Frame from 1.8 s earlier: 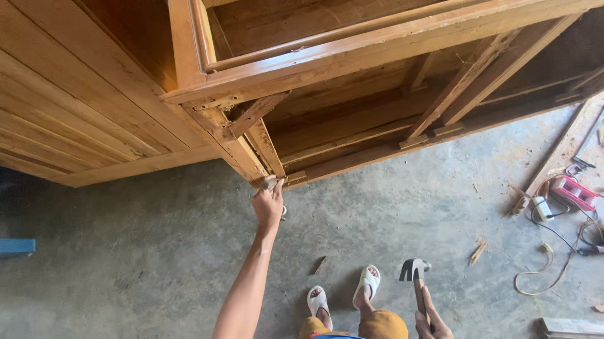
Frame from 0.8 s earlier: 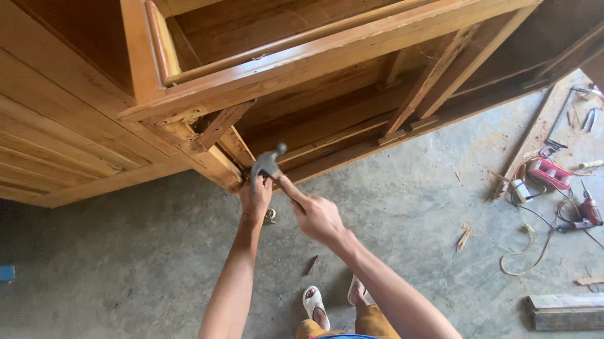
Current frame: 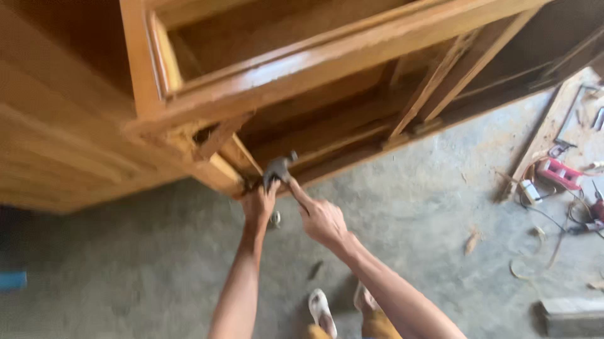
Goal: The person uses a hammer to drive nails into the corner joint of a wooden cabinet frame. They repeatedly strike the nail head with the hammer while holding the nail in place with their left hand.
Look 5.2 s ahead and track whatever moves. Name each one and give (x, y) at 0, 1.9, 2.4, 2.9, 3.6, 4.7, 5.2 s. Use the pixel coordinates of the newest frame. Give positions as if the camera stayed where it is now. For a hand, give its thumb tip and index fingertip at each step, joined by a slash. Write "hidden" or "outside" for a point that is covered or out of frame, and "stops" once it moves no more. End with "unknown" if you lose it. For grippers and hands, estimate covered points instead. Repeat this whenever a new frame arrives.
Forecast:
claw hammer: (291, 184) hidden hidden (402, 298) (392, 298) (384, 287) (380, 288)
small chisel: hidden (269, 202) (251, 198) (253, 197) stops
left hand: (278, 179)/(267, 185) (278, 201)/(275, 193) (263, 194)/(259, 191) stops

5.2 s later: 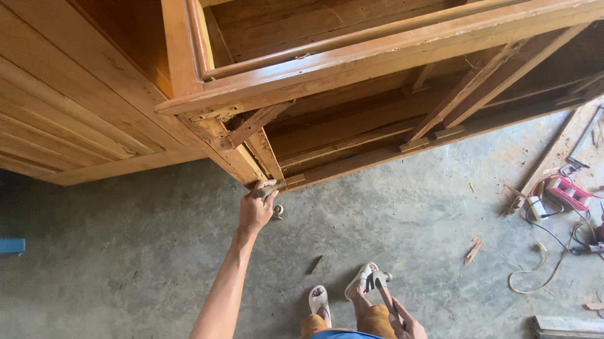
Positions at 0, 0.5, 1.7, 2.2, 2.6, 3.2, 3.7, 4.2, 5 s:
claw hammer: (386, 296) (380, 294) (310, 185) (317, 185) (337, 221) (372, 282) (299, 198) (300, 199) (373, 285)
small chisel: (269, 190) (269, 190) hidden hidden (283, 179) (272, 195) hidden hidden (270, 200)
left hand: (276, 191)/(273, 184) (277, 191)/(275, 184) (290, 185)/(284, 181) (289, 182)/(285, 182) (292, 182)/(289, 177) (281, 195)/(277, 186) (284, 187)/(276, 182) (288, 184)/(278, 183) (277, 198)/(275, 191)
right hand: (391, 314)/(392, 299) (387, 314)/(387, 297) (321, 215)/(320, 185) (322, 213)/(325, 187) (346, 251)/(343, 218) (379, 309)/(380, 284) (309, 222)/(303, 195) (311, 226)/(305, 197) (377, 313)/(379, 288)

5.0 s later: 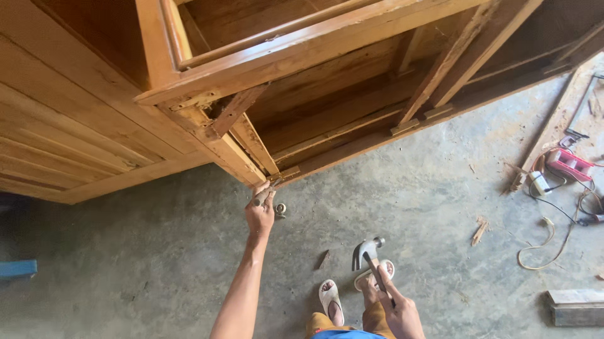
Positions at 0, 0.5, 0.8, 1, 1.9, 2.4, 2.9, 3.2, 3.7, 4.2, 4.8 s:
claw hammer: (376, 267) (305, 212) (289, 186) (291, 189) (376, 266) (383, 273) (374, 258) (312, 194) (306, 183) (364, 235) (390, 252)
small chisel: (265, 194) (271, 177) (271, 183) (271, 189) (270, 210) (270, 179) (268, 173) (275, 171) (276, 172) (278, 200) (270, 186)
left hand: (272, 191)/(269, 185) (283, 179)/(277, 176) (278, 173)/(273, 176) (277, 176)/(275, 172) (278, 211)/(273, 204) (279, 178)/(275, 175) (281, 175)/(274, 174) (285, 174)/(278, 172) (280, 177)/(278, 172) (287, 204)/(284, 192) (278, 183)/(273, 180)
right hand: (382, 294)/(382, 269) (319, 239)/(312, 213) (303, 216)/(292, 191) (304, 212)/(294, 187) (385, 294)/(382, 269) (391, 298)/(390, 274) (379, 282)/(377, 258) (325, 219)/(319, 191) (315, 207)/(308, 186) (376, 261)/(365, 229) (399, 276)/(396, 251)

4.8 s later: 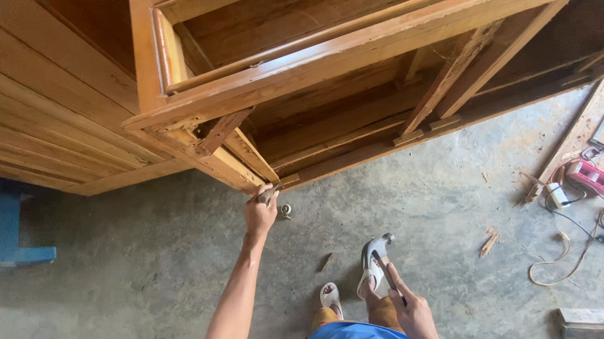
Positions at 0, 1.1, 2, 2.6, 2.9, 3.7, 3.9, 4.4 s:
claw hammer: (385, 266) (331, 225) (326, 221) (298, 200) (293, 189) (382, 256) (386, 259) (375, 250)
small chisel: (268, 194) (275, 181) (276, 181) hidden hidden (269, 212) (268, 200) (271, 173)
left hand: (276, 191)/(272, 188) (282, 182)/(275, 182) (281, 182)/(276, 185) (282, 189)/(283, 181) (285, 187)/(282, 188) (278, 210)/(272, 207) (280, 195)/(274, 191) (282, 176)/(278, 177)
right hand: (393, 292)/(391, 266) (342, 255)/(340, 224) (337, 251)/(335, 220) (310, 227)/(303, 204) (308, 217)/(300, 192) (388, 279)/(386, 254) (392, 282)/(391, 257) (383, 274)/(379, 250)

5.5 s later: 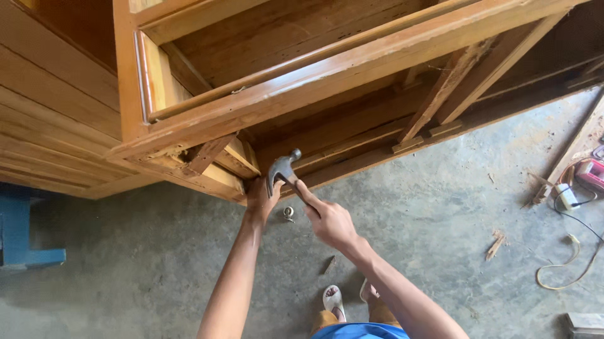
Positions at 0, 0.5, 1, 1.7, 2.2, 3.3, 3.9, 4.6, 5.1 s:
claw hammer: (294, 185) (296, 181) (310, 188) (397, 264) (381, 270) (309, 191) (294, 184) (300, 184) (328, 194)
small chisel: hidden hidden (278, 177) (264, 199) (277, 177) (280, 175) hidden hidden (287, 177)
left hand: (284, 177)/(275, 182) (281, 179)/(276, 185) (285, 182)/(281, 176) (275, 197)/(273, 193) (287, 181)/(277, 181) (287, 179)/(282, 180) (289, 183)/(278, 189) (290, 179)/(286, 179) (292, 179)/(286, 171)
right hand: (307, 209)/(299, 182) (304, 203)/(298, 176) (323, 212)/(317, 182) (403, 291)/(405, 267) (391, 294)/(387, 269) (320, 218)/(315, 189) (308, 208)/(299, 181) (311, 208)/(304, 183) (334, 223)/(330, 194)

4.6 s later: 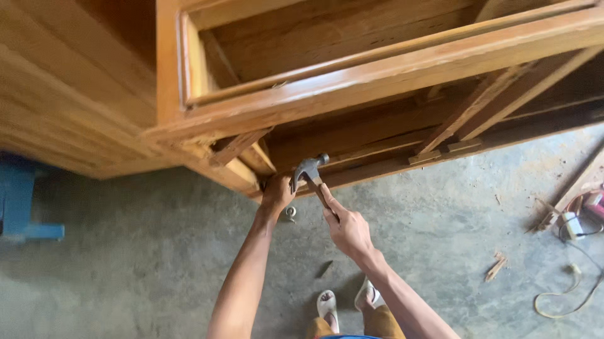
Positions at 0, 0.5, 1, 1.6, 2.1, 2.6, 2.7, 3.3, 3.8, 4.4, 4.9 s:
claw hammer: (318, 186) (346, 199) (401, 263) (402, 287) (387, 292) (313, 199) (319, 192) (338, 193) (390, 260) (409, 293) (392, 290)
small chisel: hidden (300, 177) (320, 175) (271, 195) (287, 183) (294, 182) (295, 182) (302, 180) (277, 214) (272, 194) (273, 193)
left hand: (304, 180)/(300, 179) (306, 179)/(300, 171) (314, 178)/(318, 179) (283, 191)/(277, 188) (300, 187)/(289, 187) (304, 185)/(300, 183) (307, 186)/(302, 181) (314, 184)/(307, 179) (287, 210)/(285, 206) (286, 192)/(279, 191) (286, 191)/(279, 191)
right hand: (326, 211)/(322, 186) (349, 229)/(348, 199) (405, 290)/(407, 265) (406, 316)/(410, 292) (392, 320)/(394, 294) (318, 227)/(313, 199) (324, 223)/(320, 192) (333, 222)/(342, 192) (390, 286)/(391, 257) (409, 322)/(415, 295) (394, 319)/(398, 293)

